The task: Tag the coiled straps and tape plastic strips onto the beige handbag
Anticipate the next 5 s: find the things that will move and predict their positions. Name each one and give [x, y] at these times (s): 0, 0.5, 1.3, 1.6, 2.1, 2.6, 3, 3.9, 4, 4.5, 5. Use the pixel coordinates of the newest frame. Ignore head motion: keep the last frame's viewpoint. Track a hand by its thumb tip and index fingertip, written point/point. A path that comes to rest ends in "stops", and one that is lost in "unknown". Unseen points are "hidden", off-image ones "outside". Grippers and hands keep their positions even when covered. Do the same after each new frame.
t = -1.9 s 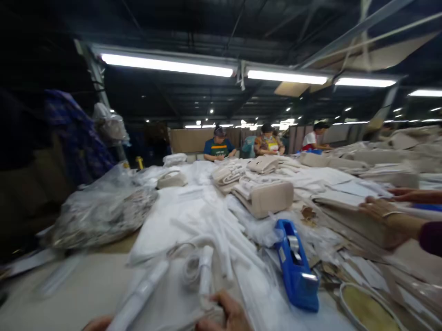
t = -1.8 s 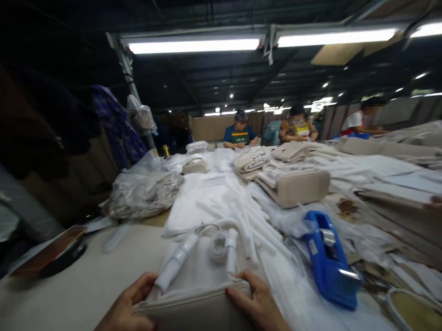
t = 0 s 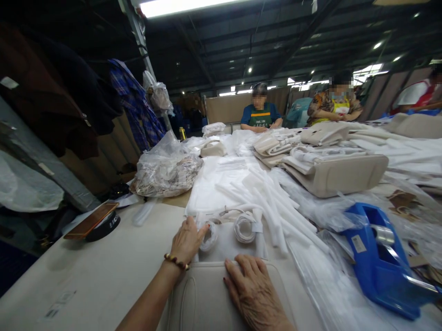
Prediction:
beige handbag with wrapped straps: [220, 274] [230, 267] stops
left hand: [205, 227]/[201, 228] [259, 225]/[259, 210] [253, 219]/[250, 216] [259, 224]/[251, 217] [261, 229]/[255, 222] [258, 224]/[259, 224] [256, 217]/[259, 215] [250, 212]/[247, 216] [250, 212]/[246, 216] [244, 212]/[242, 218] [254, 217]/[251, 220]
right hand: [229, 277]/[224, 265] [229, 277]/[226, 267] [230, 280]/[226, 272] [257, 216]/[257, 215] [247, 210]/[255, 219] [240, 204]/[252, 213] [241, 200]/[250, 209] [248, 232]/[248, 225] [248, 232]/[248, 221] [245, 229]/[245, 235] [247, 229]/[248, 230]

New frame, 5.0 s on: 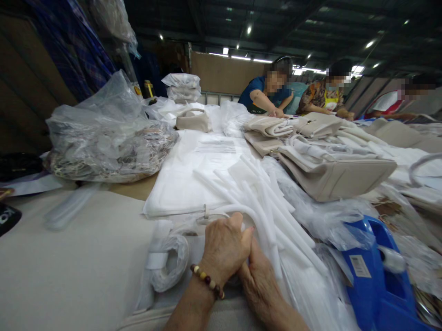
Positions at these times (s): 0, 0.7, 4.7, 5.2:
brown hang tags on white string: hidden hidden [440, 195] outside
left hand: [246, 228]/[240, 230] [230, 224]/[233, 220] unknown
right hand: [234, 249]/[234, 242] [231, 247]/[232, 254] outside outside

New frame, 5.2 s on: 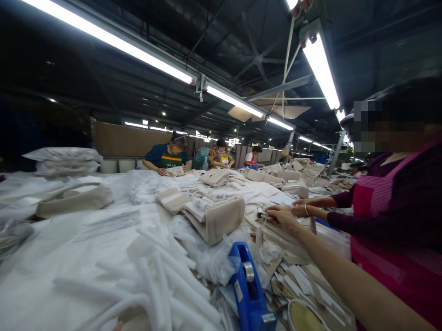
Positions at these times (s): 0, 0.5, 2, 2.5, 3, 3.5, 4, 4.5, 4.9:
brown hang tags on white string: [261, 230] [223, 306] outside outside outside outside outside outside outside
right hand: [264, 207]/[264, 210] [225, 242]/[226, 239] outside outside outside outside outside outside outside

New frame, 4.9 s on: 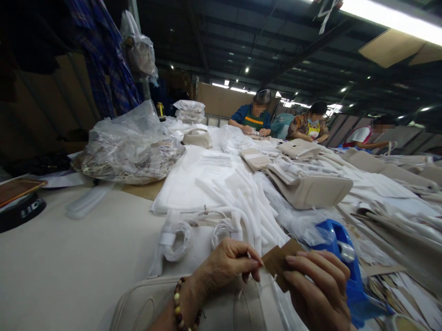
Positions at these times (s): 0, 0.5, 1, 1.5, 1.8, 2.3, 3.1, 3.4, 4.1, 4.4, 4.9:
brown hang tags on white string: [282, 262] [322, 274] [313, 267] [289, 261] [282, 265] [298, 272] [279, 273] [280, 276] [308, 289] [308, 282] [282, 288]
left hand: [267, 266]/[263, 270] [248, 236]/[244, 243] [250, 237]/[245, 243] [250, 242]/[252, 251] [254, 244]/[251, 252] [249, 237]/[246, 248] [243, 234]/[243, 248] [238, 228]/[235, 240] [242, 231]/[242, 246] [266, 285]/[265, 302] [247, 259]/[250, 276]
right hand: [294, 275]/[286, 278] [329, 275]/[325, 284] [319, 273]/[324, 274] [301, 271]/[300, 256] [290, 273]/[288, 261] [312, 288]/[318, 284] [278, 281]/[279, 278] [277, 285]/[281, 281] [323, 303]/[319, 294] [324, 286]/[322, 288] [280, 294]/[280, 290]

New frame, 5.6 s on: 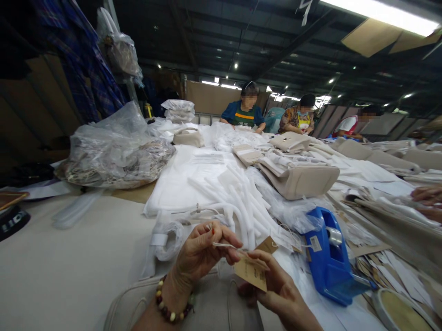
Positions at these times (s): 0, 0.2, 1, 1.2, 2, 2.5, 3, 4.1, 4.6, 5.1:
beige handbag with wrapped straps: [196, 290] [196, 290] [196, 290] [196, 290] [196, 290] [196, 290] [196, 290] [196, 290] [186, 232] [187, 235]
brown hang tags on white string: [253, 268] [250, 272] [262, 270] [257, 265] [245, 261] [244, 262] [245, 263] [263, 244] [263, 242] [263, 240]
left hand: [218, 230]/[222, 244] [217, 234]/[221, 247] [237, 250]/[237, 263] [247, 253]/[243, 262] [223, 214]/[228, 231] [224, 215]/[228, 232] [226, 216]/[229, 233] [209, 219]/[216, 219] [204, 219]/[210, 206] [202, 215]/[212, 217]
right hand: [257, 293]/[250, 259] [251, 296]/[245, 249] [263, 291]/[258, 258] [241, 266]/[243, 242] [231, 232]/[233, 240] [233, 231]/[234, 236] [234, 232]/[234, 237] [230, 187]/[234, 198] [215, 207]/[211, 212] [219, 208]/[212, 213]

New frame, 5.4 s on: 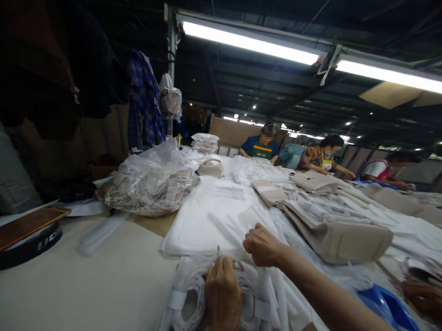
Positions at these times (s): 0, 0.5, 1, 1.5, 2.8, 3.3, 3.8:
brown hang tags on white string: [307, 327] [306, 330] outside outside [246, 268] [245, 267] [235, 272]
left hand: [224, 263]/[235, 269] [229, 256]/[235, 265] [227, 254]/[228, 263] [236, 258]/[236, 269] [242, 279]/[244, 251] [238, 268]/[246, 260] [235, 256]/[230, 261]
right hand: [257, 255]/[250, 257] [243, 253]/[238, 256] [242, 270]/[242, 266] [238, 270]/[241, 265] [250, 267]/[244, 264] [249, 248]/[249, 259] [242, 257]/[236, 256]

